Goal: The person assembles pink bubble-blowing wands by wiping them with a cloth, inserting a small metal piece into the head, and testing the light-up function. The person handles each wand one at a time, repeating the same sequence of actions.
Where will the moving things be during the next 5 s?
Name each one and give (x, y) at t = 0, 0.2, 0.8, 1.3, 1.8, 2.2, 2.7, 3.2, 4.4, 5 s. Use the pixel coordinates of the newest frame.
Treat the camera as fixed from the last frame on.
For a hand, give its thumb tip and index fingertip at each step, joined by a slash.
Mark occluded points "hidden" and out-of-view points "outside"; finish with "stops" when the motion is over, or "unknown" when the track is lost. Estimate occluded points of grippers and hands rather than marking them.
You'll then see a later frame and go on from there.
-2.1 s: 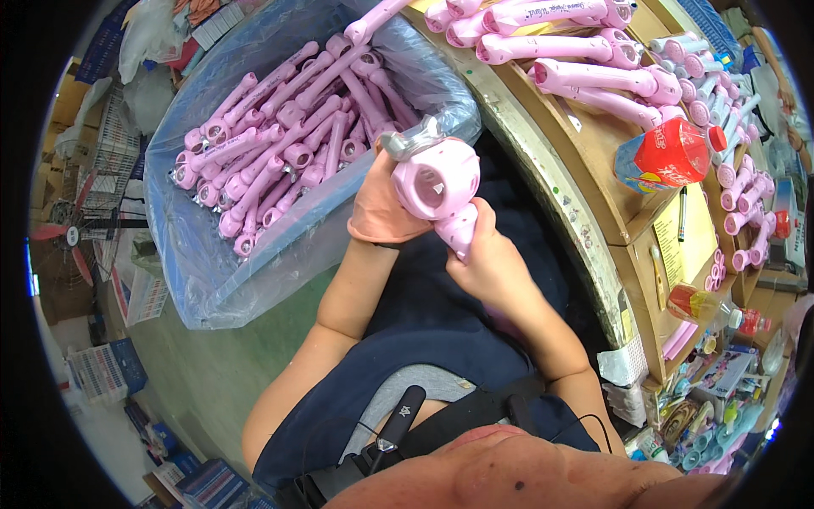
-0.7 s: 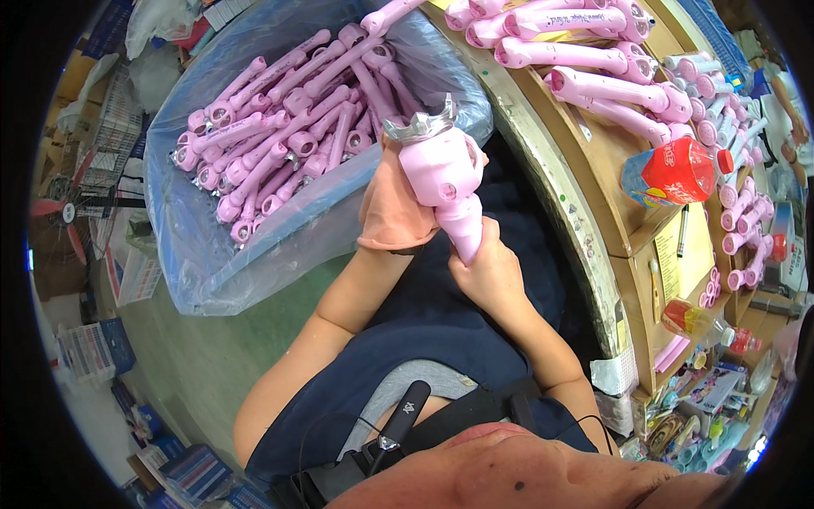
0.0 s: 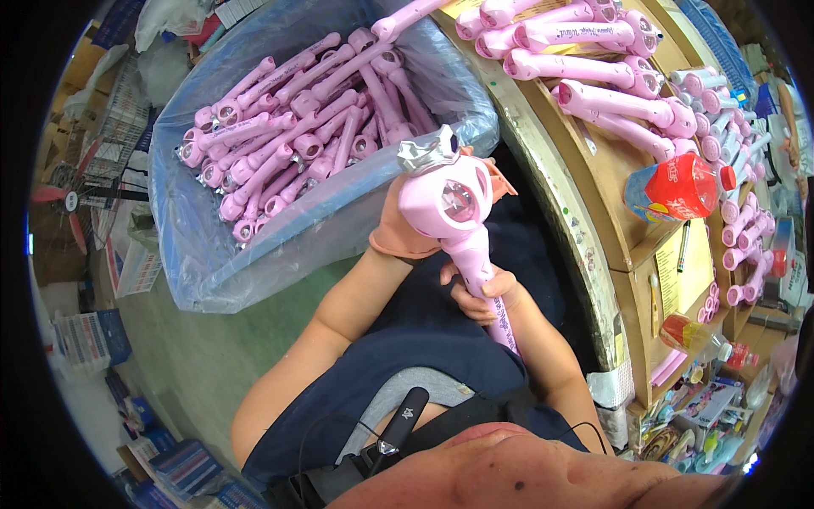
pink bubble wand with silver crown: (471, 252) (470, 240) (472, 237) (480, 243) (483, 220) (476, 226) (480, 222) (483, 229) (451, 198) (627, 85)
salmon-colored cloth: (401, 227) (399, 223) (396, 222) (406, 222) (417, 224) (417, 226) (408, 197) (402, 202) (399, 210) (422, 240)
left hand: (437, 172)/(467, 159) (417, 151)/(455, 149) (431, 164)/(443, 146) (476, 232)/(472, 156) (472, 210)/(472, 166) (475, 184)/(465, 150) (446, 168)/(449, 150) (445, 171)/(449, 148) (368, 127)/(457, 134) (461, 219)/(474, 201)
right hand: (488, 289)/(442, 280) (486, 263)/(447, 254) (450, 264)/(472, 243) (505, 247)/(463, 257) (481, 234)/(476, 211) (474, 237)/(461, 230) (492, 213)/(458, 232) (501, 215)/(456, 231) (434, 264)/(473, 195) (607, 73)/(645, 73)

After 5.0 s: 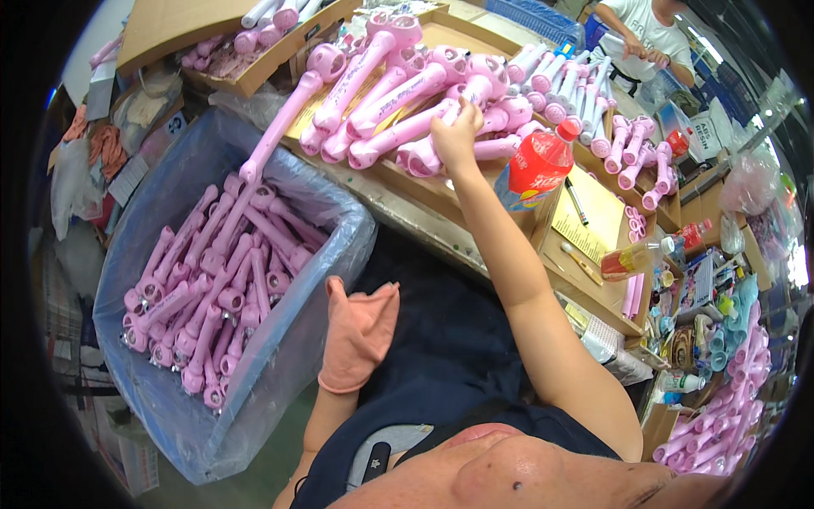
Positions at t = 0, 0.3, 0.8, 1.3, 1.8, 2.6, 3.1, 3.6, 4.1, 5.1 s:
pink bubble wand with silver crown: (453, 117) (462, 106) (479, 129) stops
pink bubble wand with silver crown: (163, 309) (163, 309) (163, 309) (163, 309) (163, 309) (152, 314) (147, 316) (128, 327) (166, 333) (329, 280)
salmon-colored cloth: (356, 333) (364, 329) (414, 290) (393, 285) (388, 287) (176, 329) (172, 365) (171, 369) (179, 345) (309, 288)
plastic bottle with red and blue label: (535, 168) (535, 168) (535, 168) (490, 180) (457, 158) (529, 167) stops
left hand: (375, 301)/(379, 282) (375, 286)/(382, 289) (447, 289)/(448, 263) (449, 267)/(438, 242) (448, 276)/(426, 255) (145, 315)/(167, 300) (153, 356)/(163, 344) (148, 347)/(166, 346) (188, 308)/(190, 315) (343, 238)/(339, 247)
right hand: (433, 118)/(464, 96) (424, 122)/(446, 109) (477, 210)/(504, 181) (478, 204)/(489, 164) (453, 201)/(422, 196) (462, 164)/(507, 141) (201, 293)/(184, 281) (175, 320)/(180, 321) (287, 361)/(272, 340) (403, 351)/(410, 318)

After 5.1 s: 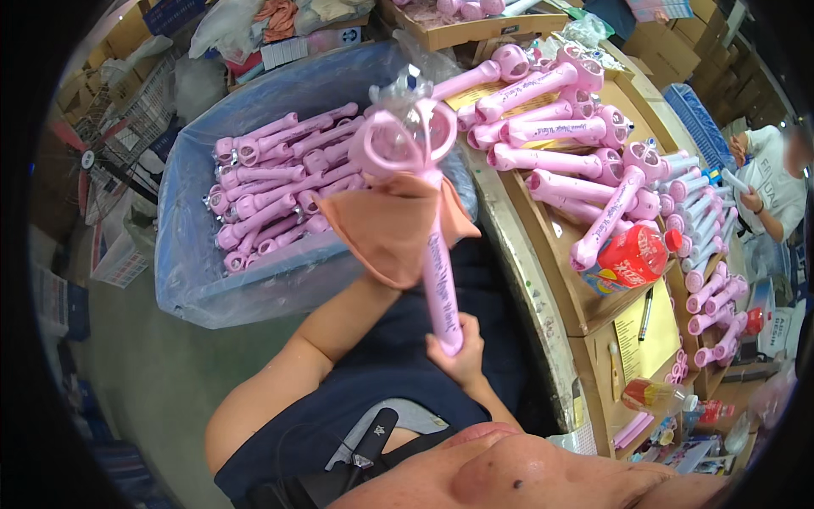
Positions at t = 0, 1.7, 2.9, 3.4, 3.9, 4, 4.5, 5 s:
pink bubble wand with silver crown: (425, 223) (495, 218) (497, 229) (422, 254) (434, 256) (434, 260) (433, 263) (426, 258)
salmon-colored cloth: (392, 229) (412, 319) (421, 323) (374, 237) (389, 280) (391, 275) (385, 261) (375, 250)
left hand: (447, 209)/(439, 215) (457, 322)/(456, 321) (477, 328)/(464, 337) (446, 242)/(432, 207) (439, 247)/(402, 209) (447, 255)/(427, 221) (410, 210)/(453, 219) (419, 196)/(459, 209)
right hand: (425, 336)/(451, 314) (584, 197)/(523, 181) (557, 203)/(494, 189) (433, 306)/(461, 276) (441, 308)/(467, 276) (437, 310)/(464, 275) (435, 317)/(423, 297) (420, 324)/(450, 307)

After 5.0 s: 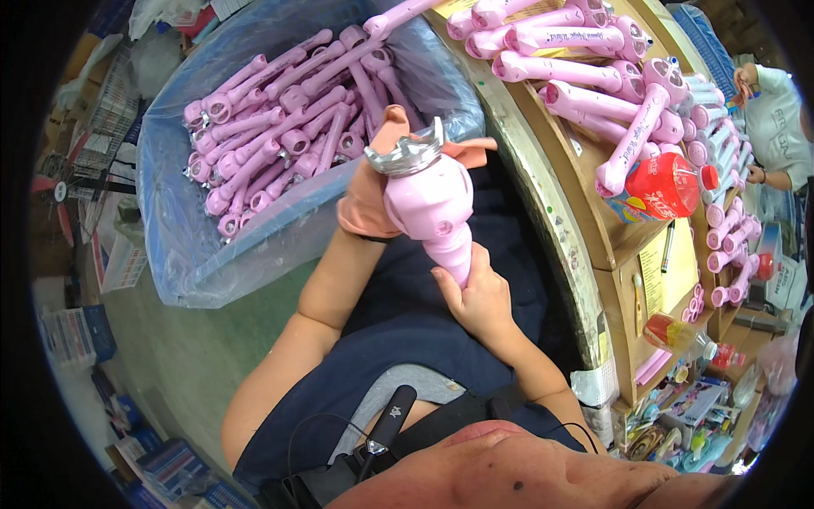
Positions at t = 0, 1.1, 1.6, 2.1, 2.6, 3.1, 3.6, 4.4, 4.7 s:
pink bubble wand with silver crown: (449, 248) (462, 263) (463, 235) (455, 219) (400, 156) (390, 153) (470, 182) (465, 201) (462, 203)
salmon-colored cloth: (371, 193) (379, 210) (395, 193) (379, 192) (335, 137) (346, 147) (397, 195) (400, 188) (405, 207)
left hand: (417, 121)/(467, 132) (466, 193)/(468, 144) (468, 180)/(470, 143) (375, 131)/(416, 122) (302, 76)/(360, 73) (353, 100)/(378, 109) (442, 181)/(427, 151) (461, 197)/(451, 134) (462, 210)/(467, 164)
right hand: (434, 268)/(465, 243) (487, 264)/(442, 270) (493, 220)/(452, 262) (477, 242)/(446, 250) (496, 209)/(436, 217) (469, 231)/(422, 237) (490, 184)/(437, 208) (468, 208)/(446, 221) (471, 209)/(444, 227)

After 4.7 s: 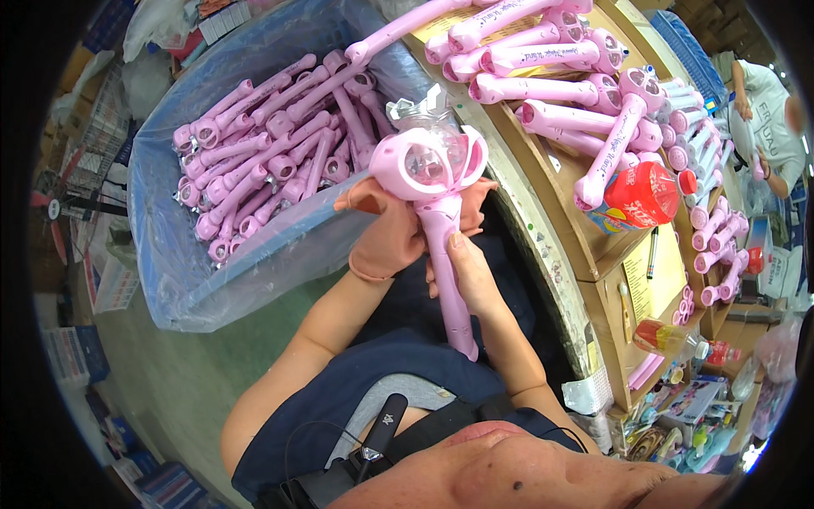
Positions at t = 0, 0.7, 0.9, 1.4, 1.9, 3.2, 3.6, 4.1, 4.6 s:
pink bubble wand with silver crown: (440, 227) (453, 231) (457, 225) (448, 226) (449, 218) (608, 72) (592, 63) stops
pink bubble wand with silver crown: hidden hidden hidden hidden hidden (287, 124) (338, 125) (240, 85) (239, 165)
salmon-colored cloth: (388, 232) (389, 206) (393, 211) (383, 198) (379, 195) (188, 222) (200, 200) (194, 203) (247, 161)
left hand: (443, 232)/(447, 187) (413, 180)/(401, 169) (437, 181)/(418, 160) (425, 179)/(426, 157) (428, 177)/(416, 156) (200, 189)/(189, 180) (215, 183)/(207, 181) (205, 175)/(201, 179) (234, 128)/(251, 127)
right hand: (452, 230)/(427, 249) (480, 221)/(433, 253) (471, 233)/(443, 238) (436, 257)/(465, 206) (432, 250)/(464, 195) (607, 42)/(637, 48) (373, 148)/(368, 147) (262, 119)/(264, 84) (329, 234)/(320, 176)

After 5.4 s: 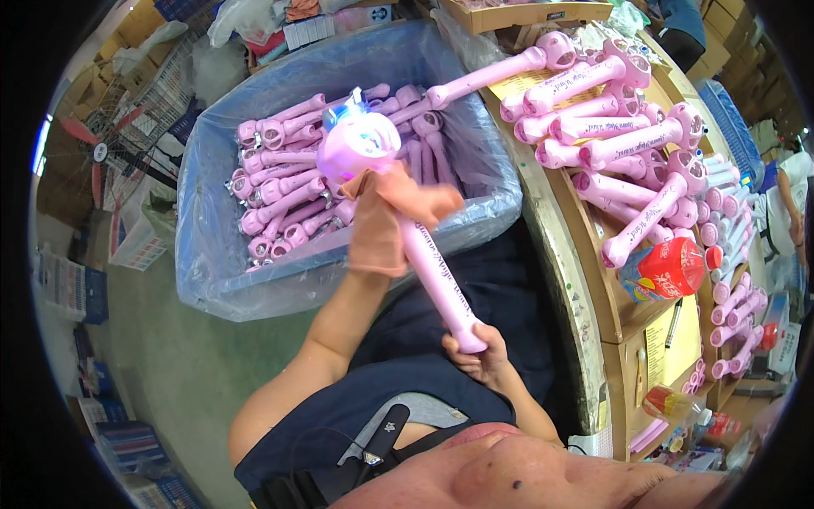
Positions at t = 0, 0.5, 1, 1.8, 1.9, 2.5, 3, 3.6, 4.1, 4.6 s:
pink bubble wand with silver crown: (410, 232) (469, 213) (564, 245) (544, 253) (534, 241) (542, 246) (543, 250) (537, 242) (538, 240) (457, 257)
salmon-colored cloth: (385, 216) (439, 290) (451, 327) (433, 340) (428, 326) (439, 315) (454, 329) (435, 307) (440, 305) (402, 245)
left hand: (442, 209)/(435, 217) (485, 292)/(485, 283) (490, 332)/(487, 311) (483, 340)/(481, 321) (471, 317)/(473, 301) (477, 330)/(483, 313) (464, 282)/(498, 330) (481, 307)/(474, 305) (483, 316)/(476, 299) (412, 187)/(421, 176)
right hand: (471, 326)/(445, 317) (456, 329)/(454, 303) (605, 200)/(559, 159) (617, 195)/(558, 147) (588, 196)/(539, 161) (579, 199)/(539, 188) (569, 196)/(531, 180) (561, 188)/(528, 181) (556, 192)/(524, 184) (450, 296)/(478, 250)

